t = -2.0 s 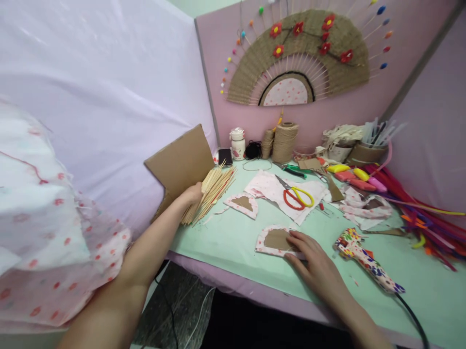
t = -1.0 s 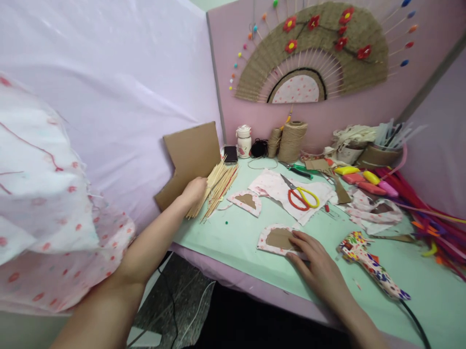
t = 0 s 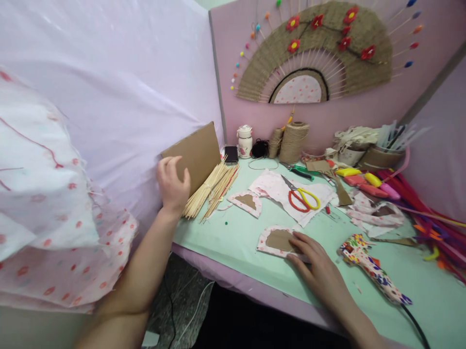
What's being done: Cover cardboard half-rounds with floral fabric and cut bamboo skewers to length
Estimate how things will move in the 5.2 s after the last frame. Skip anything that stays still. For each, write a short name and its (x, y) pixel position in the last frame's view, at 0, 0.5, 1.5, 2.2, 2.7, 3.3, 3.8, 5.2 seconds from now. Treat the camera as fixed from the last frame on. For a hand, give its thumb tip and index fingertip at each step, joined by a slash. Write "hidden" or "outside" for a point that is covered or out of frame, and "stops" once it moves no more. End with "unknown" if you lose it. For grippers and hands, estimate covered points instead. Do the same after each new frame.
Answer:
large brown cardboard sheet: (192, 160) (188, 161) (180, 161) (188, 165) stops
red and yellow scissors: (299, 196) (299, 196) (299, 196) (299, 196) (299, 196) (329, 184) (358, 173) (365, 175)
handful of bamboo skewers: hidden hidden hidden hidden hidden (240, 201) (242, 201) (277, 176)
left hand: (179, 173)/(174, 160) (175, 189)/(169, 183) (191, 191)/(182, 175) (231, 181)/(227, 178) unknown
right hand: (287, 256)/(285, 244) (220, 219)/(210, 208) (202, 212)/(202, 211) (284, 264)/(275, 254) (288, 237)/(283, 229) unknown

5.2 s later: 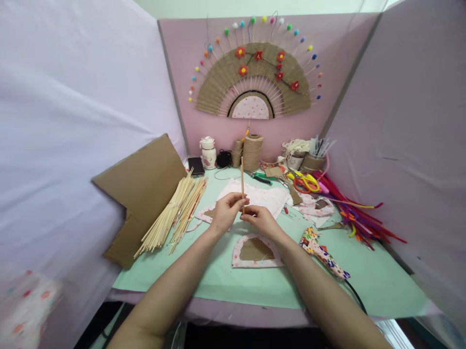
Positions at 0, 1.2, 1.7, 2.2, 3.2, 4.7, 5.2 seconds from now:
handful of bamboo skewers: (242, 188) (244, 193) (240, 196) (240, 196) (241, 212) (246, 184) (248, 183)
right hand: (237, 218)/(235, 219) (238, 218)/(235, 220) (237, 219)/(234, 223) (238, 219)/(235, 222) (252, 210)/(243, 205) (237, 204)/(235, 208) (240, 206)/(236, 207)

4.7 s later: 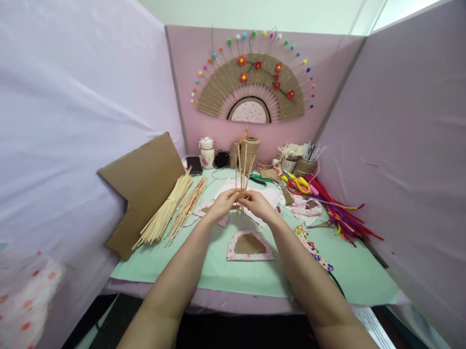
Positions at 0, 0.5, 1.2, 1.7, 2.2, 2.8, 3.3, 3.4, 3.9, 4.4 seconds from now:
handful of bamboo skewers: (242, 182) (244, 181) (240, 189) (234, 189) (243, 187) (243, 189) (243, 188) (242, 188) (248, 187) (254, 197)
left hand: (238, 194)/(242, 194) (240, 201)/(245, 197) (241, 202)/(243, 201) (237, 197)/(238, 199) (245, 210)/(244, 212) (244, 213)/(245, 216) (245, 215)/(246, 215) (245, 216)/(246, 216) (246, 216)/(247, 218) (251, 219)/(256, 218)
right hand: (233, 201)/(231, 205) (235, 204)/(231, 205) (233, 211)/(228, 210) (243, 197)/(241, 193) (235, 193)/(232, 191) (236, 198)/(233, 195) (235, 200)/(233, 194) (235, 199)/(233, 194) (235, 197)/(234, 194) (244, 194)/(245, 193)

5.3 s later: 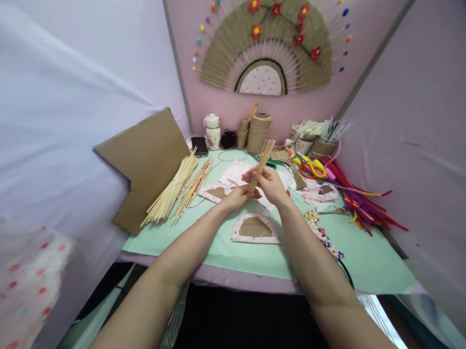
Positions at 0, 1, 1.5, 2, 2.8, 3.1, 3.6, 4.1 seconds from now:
handful of bamboo skewers: (260, 169) (213, 154) (223, 156) (221, 156) (228, 175) (211, 163) (221, 168) (224, 174)
left hand: (252, 197)/(254, 197) (208, 169)/(215, 167) (217, 172)/(224, 171) (217, 171)/(224, 172) (232, 182)/(235, 180) (218, 171)/(221, 171) (228, 174)/(231, 171) (227, 175)/(227, 172)
right hand: (246, 174)/(244, 175) (197, 173)/(191, 176) unknown

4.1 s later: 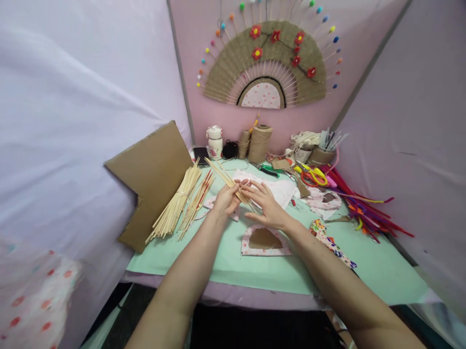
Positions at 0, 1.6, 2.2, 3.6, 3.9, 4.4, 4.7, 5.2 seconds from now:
handful of bamboo skewers: (231, 184) (246, 177) (244, 177) (240, 191) (242, 192) (238, 187) (239, 188) (219, 174)
left hand: (235, 186)/(234, 183) (236, 196)/(242, 193) (235, 193)/(241, 193) (245, 194)/(248, 194) (247, 198)/(250, 196) (244, 193)/(245, 190) (246, 193)/(245, 192) (232, 179)/(231, 182)

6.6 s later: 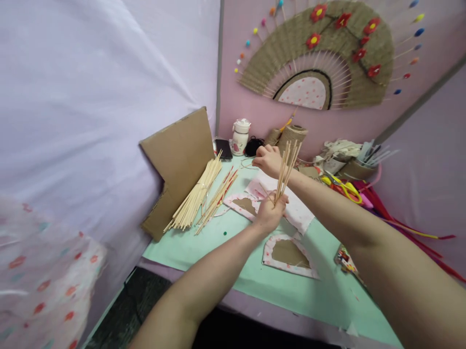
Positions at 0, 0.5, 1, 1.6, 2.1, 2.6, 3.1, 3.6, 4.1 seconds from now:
handful of bamboo skewers: (284, 176) (275, 175) (266, 174) (271, 202) (286, 178) (296, 185) (291, 182) (288, 179) (273, 174)
right hand: (248, 164)/(250, 169) (228, 188)/(229, 190) (258, 157)/(253, 157) (281, 215)/(270, 211) (266, 178)/(263, 178) (229, 177)/(225, 171) (230, 178)/(227, 173) (234, 173)/(235, 175) (278, 158)/(277, 161)

